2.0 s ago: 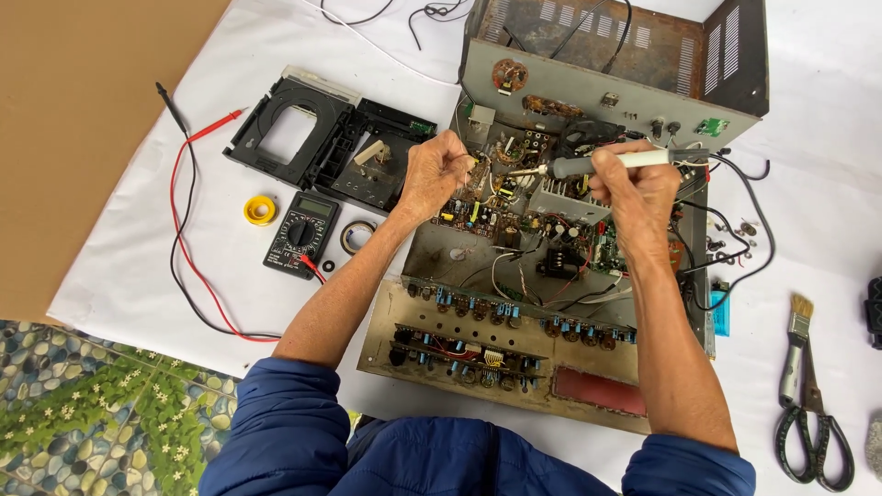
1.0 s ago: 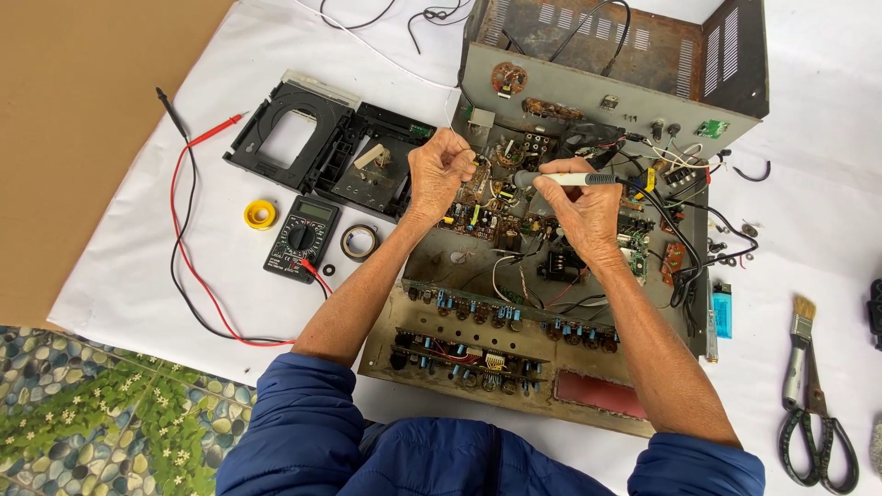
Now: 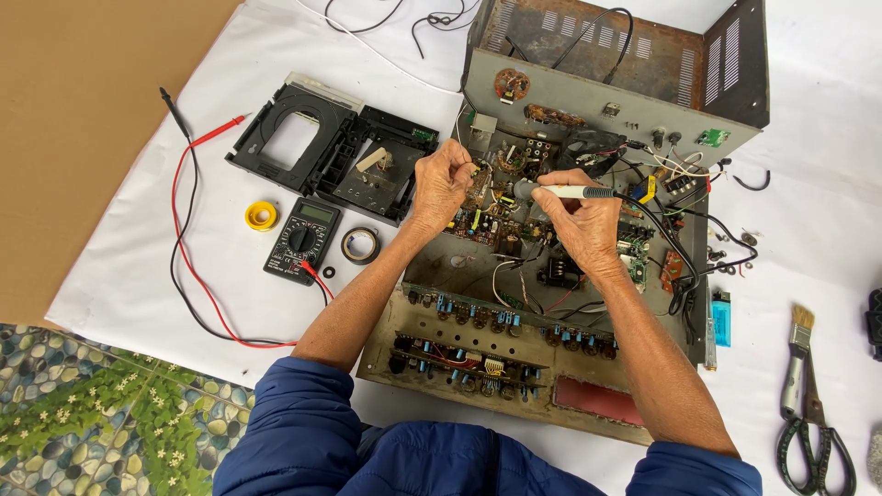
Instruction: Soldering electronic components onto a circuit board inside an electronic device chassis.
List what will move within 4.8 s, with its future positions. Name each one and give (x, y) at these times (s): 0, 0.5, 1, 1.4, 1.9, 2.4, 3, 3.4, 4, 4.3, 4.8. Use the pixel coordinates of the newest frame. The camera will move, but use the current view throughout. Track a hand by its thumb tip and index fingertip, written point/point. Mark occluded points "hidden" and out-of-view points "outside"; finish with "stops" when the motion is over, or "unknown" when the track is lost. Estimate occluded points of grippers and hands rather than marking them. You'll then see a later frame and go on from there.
white and grey soldering iron: (550, 192) (549, 193) (550, 192) (548, 195) (544, 197) (541, 198) (531, 158) (533, 146) stops
thin solder wire: (477, 165) (476, 165) (477, 166) (476, 167) (479, 168) (479, 170) (476, 186) (476, 204) stops
left hand: (470, 164)/(469, 164) (469, 162)/(466, 166) (471, 162)/(468, 166) (467, 163)/(467, 165) (474, 165)/(473, 166) (477, 166)/(474, 168) (472, 177)/(469, 180) (472, 203)/(467, 202) (472, 204)/(459, 210) (465, 210)/(455, 211) (469, 199)/(460, 202)
right hand: (535, 188)/(539, 179) (534, 189)/(538, 181) (533, 189)/(538, 180) (532, 190)/(537, 181) (525, 194)/(531, 184) (524, 196)/(528, 187) (517, 152)/(525, 158) (531, 137)/(538, 144) stops

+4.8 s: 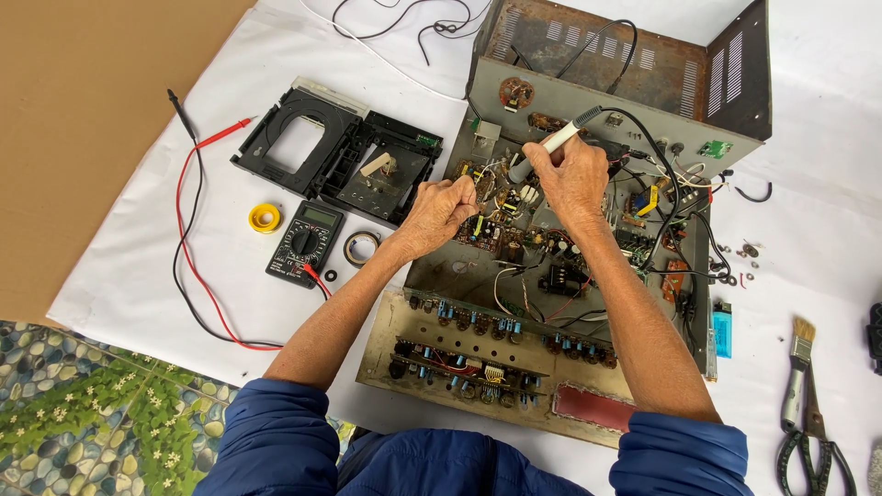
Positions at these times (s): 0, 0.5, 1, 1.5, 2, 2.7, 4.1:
thin solder wire: (478, 208) (479, 207) (476, 193) (475, 190) (473, 193) (463, 176) (479, 179)
left hand: (472, 205)/(463, 208) (472, 213)/(460, 214) (474, 187)/(466, 191) (469, 182)/(466, 189) (468, 188)/(459, 194) (459, 172)/(450, 179) (477, 187)/(469, 188)
right hand: (532, 141)/(544, 156) (534, 140)/(544, 154) (532, 145)/(539, 154) (551, 136)/(554, 148) (540, 147)/(544, 155) (546, 149)/(550, 156) (528, 153)/(533, 158)

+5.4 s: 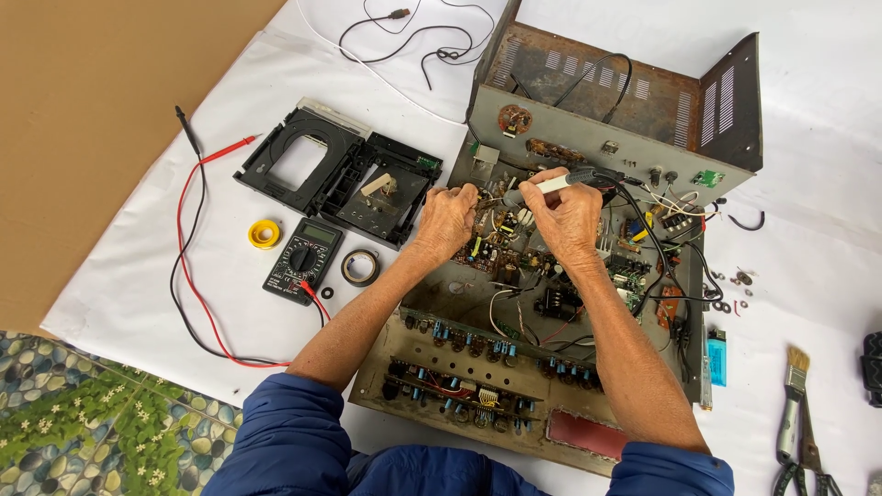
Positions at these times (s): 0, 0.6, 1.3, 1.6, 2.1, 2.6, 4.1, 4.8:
left hand: (475, 213)/(468, 208) (472, 199)/(461, 208) (467, 198)/(459, 206) (465, 191)/(461, 202) (464, 194)/(460, 197) (463, 198)/(459, 202) stops

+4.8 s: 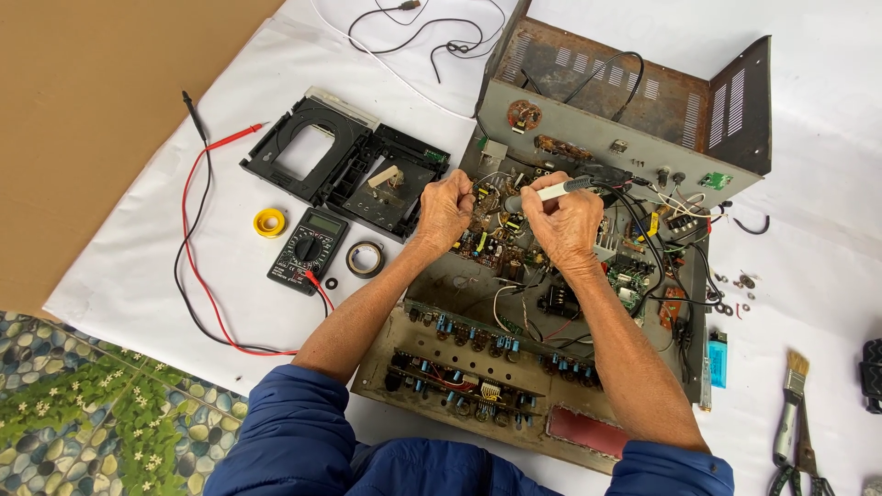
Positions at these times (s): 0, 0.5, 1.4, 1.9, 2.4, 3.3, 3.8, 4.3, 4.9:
left hand: (467, 196)/(464, 196) (469, 200)/(465, 199) (469, 195)/(464, 196) (478, 183)/(472, 186) (464, 195)/(457, 198) (450, 199)/(446, 200) (450, 197)/(447, 198) (453, 194)/(448, 196) (465, 202)/(463, 204)
right hand: (526, 187)/(532, 191) (518, 188)/(525, 192) (522, 196)/(524, 205) (520, 190)/(523, 205) (525, 195)/(523, 208) (517, 195)/(522, 202) (513, 199)/(519, 203) (506, 197)/(520, 201) (508, 217)/(528, 217)

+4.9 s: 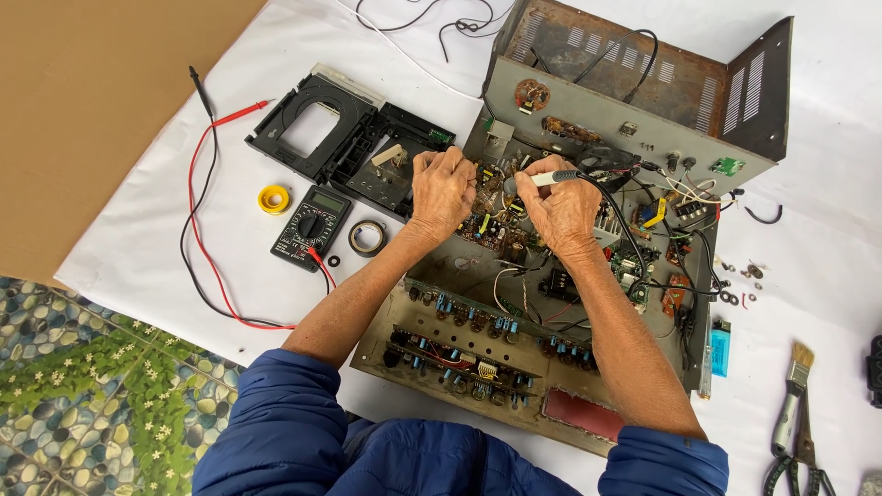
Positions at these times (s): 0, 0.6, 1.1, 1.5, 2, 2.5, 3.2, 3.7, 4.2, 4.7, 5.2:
white and grey soldering iron: (533, 180) (546, 175) (539, 180) (532, 180) (531, 181) (532, 180) (532, 181) (534, 181) (536, 178) (547, 174) (571, 175)
thin solder wire: (475, 186) (475, 191) (480, 190) (481, 190) (483, 196) (481, 201) (478, 210) (480, 212) (481, 211) (466, 185) (466, 175)
left hand: (468, 181)/(465, 184) (465, 183)/(462, 183) (470, 183)/(467, 177) (469, 185)/(464, 182) (471, 192)/(465, 196) (473, 194)/(464, 204) (477, 208)/(468, 213) (478, 208)/(470, 213) (483, 204)/(472, 215) (467, 182)/(470, 189) (462, 170)/(472, 180)
right hand: (510, 197)/(531, 197) (530, 162)/(534, 180) (524, 184)/(537, 198) (511, 175)/(525, 190) (511, 175)/(521, 187) (514, 173)/(522, 180) (517, 176)/(520, 186) (520, 175)/(523, 188) (521, 172)/(523, 186) (530, 165)/(533, 169) (555, 158)/(534, 153)

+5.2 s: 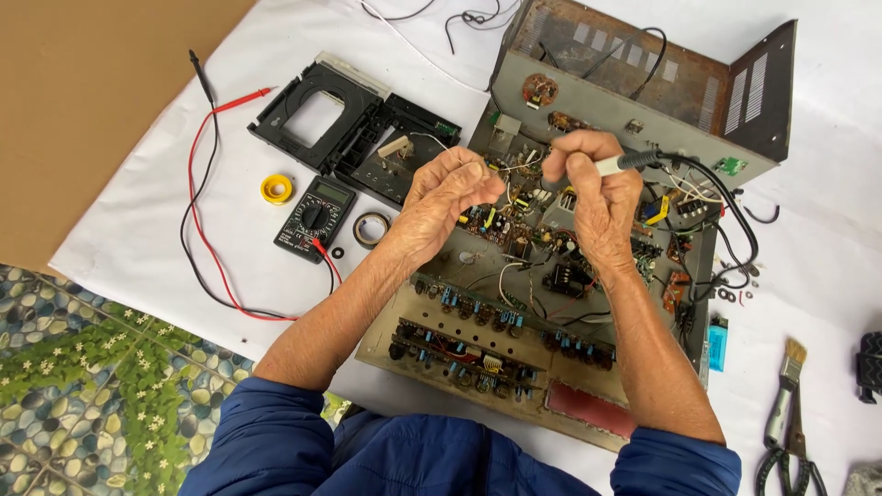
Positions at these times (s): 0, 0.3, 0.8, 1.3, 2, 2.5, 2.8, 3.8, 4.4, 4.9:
white and grey soldering iron: (590, 171) (578, 186) (583, 206) (601, 210) (583, 218) (591, 231) (621, 217) (602, 217) (575, 196) (556, 186)
thin solder wire: (482, 168) (496, 174) (492, 186) (497, 195) (502, 192) (506, 178) (478, 154) (445, 165) (484, 184) (485, 176)
left hand: (479, 163)/(488, 173) (481, 169)/(488, 178) (486, 188)/(486, 183) (495, 194)/(487, 201) (509, 202)/(509, 200) (502, 169)/(504, 171) (495, 167)/(491, 168) (456, 170)/(453, 171) (489, 182)/(480, 182) (484, 183)/(474, 190)
right hand: (576, 153)/(553, 148) (553, 178)/(545, 143) (541, 189)/(547, 185) (558, 187)/(566, 191) (538, 209)/(541, 209) (546, 233)/(538, 234) (585, 204)/(575, 196) (570, 213)/(567, 212) (549, 199)/(556, 183) (536, 187)/(541, 173)

